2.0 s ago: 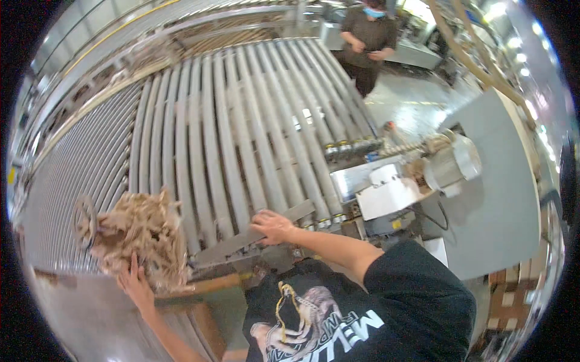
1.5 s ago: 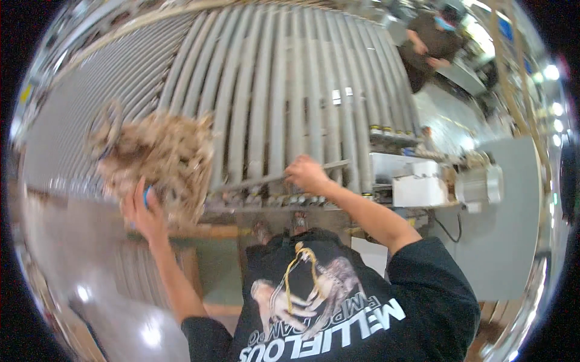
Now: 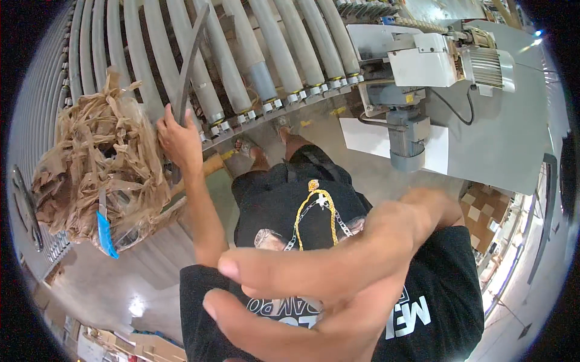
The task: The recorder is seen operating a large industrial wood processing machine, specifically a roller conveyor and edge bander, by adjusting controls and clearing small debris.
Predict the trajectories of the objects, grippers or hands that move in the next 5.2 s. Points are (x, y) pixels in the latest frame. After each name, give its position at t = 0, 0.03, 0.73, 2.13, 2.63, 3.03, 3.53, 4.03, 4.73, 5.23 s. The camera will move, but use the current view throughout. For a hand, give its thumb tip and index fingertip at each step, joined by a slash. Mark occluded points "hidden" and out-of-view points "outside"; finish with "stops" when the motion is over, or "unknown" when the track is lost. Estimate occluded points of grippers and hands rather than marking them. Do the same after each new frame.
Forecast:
long grey flat strip: (185, 77) (184, 78) (175, 104) stops
left hand: (187, 109)/(170, 107) (188, 110)/(169, 108) (107, 182)/(89, 185) (67, 203)/(65, 207) (68, 194)/(66, 204) (66, 195)/(63, 201) (66, 195)/(64, 202) (66, 194)/(65, 204) (66, 199)/(56, 211) (66, 195)/(65, 208)
right hand: (213, 278)/(217, 358) (218, 282)/(222, 361) (433, 67)/(441, 39) (394, 44)/(410, 31) (393, 42)/(410, 30) (394, 41)/(410, 27) (394, 40)/(409, 26) (396, 41)/(409, 27) (391, 38)/(408, 26) (397, 41)/(411, 26)

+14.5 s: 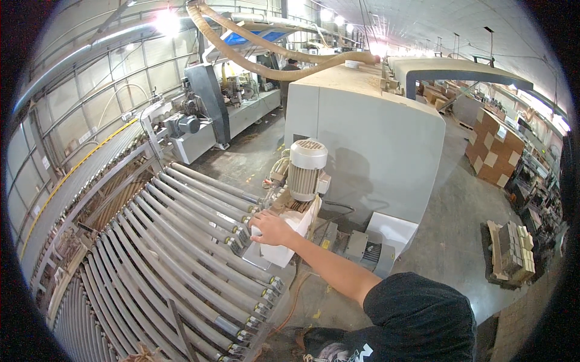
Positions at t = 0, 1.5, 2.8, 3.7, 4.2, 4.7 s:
right hand: (253, 238)/(253, 226) (253, 238)/(252, 225) (252, 237)/(251, 222) (247, 243)/(245, 221) (238, 239)/(232, 222) (246, 241)/(240, 221)

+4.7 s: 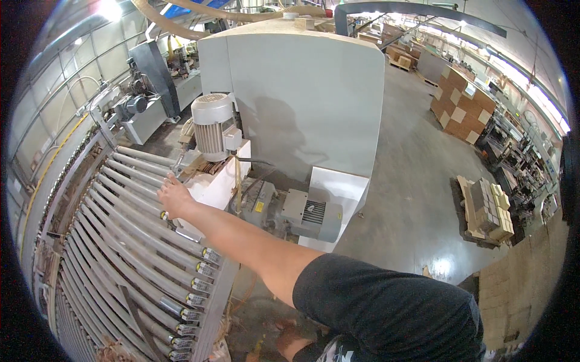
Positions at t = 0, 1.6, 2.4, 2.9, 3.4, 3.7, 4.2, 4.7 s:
right hand: (171, 213)/(163, 193) (168, 211)/(168, 188) (168, 209)/(167, 186) (170, 207)/(170, 188) (168, 206)/(168, 187) stops

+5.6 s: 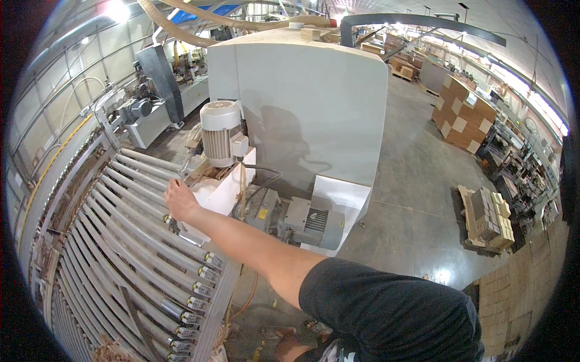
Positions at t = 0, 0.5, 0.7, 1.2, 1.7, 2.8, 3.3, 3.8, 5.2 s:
right hand: (173, 204)/(173, 194) (175, 212)/(174, 192) (172, 214)/(171, 194) (185, 210)/(185, 191) (181, 210)/(183, 189) (184, 208)/(186, 191) stops

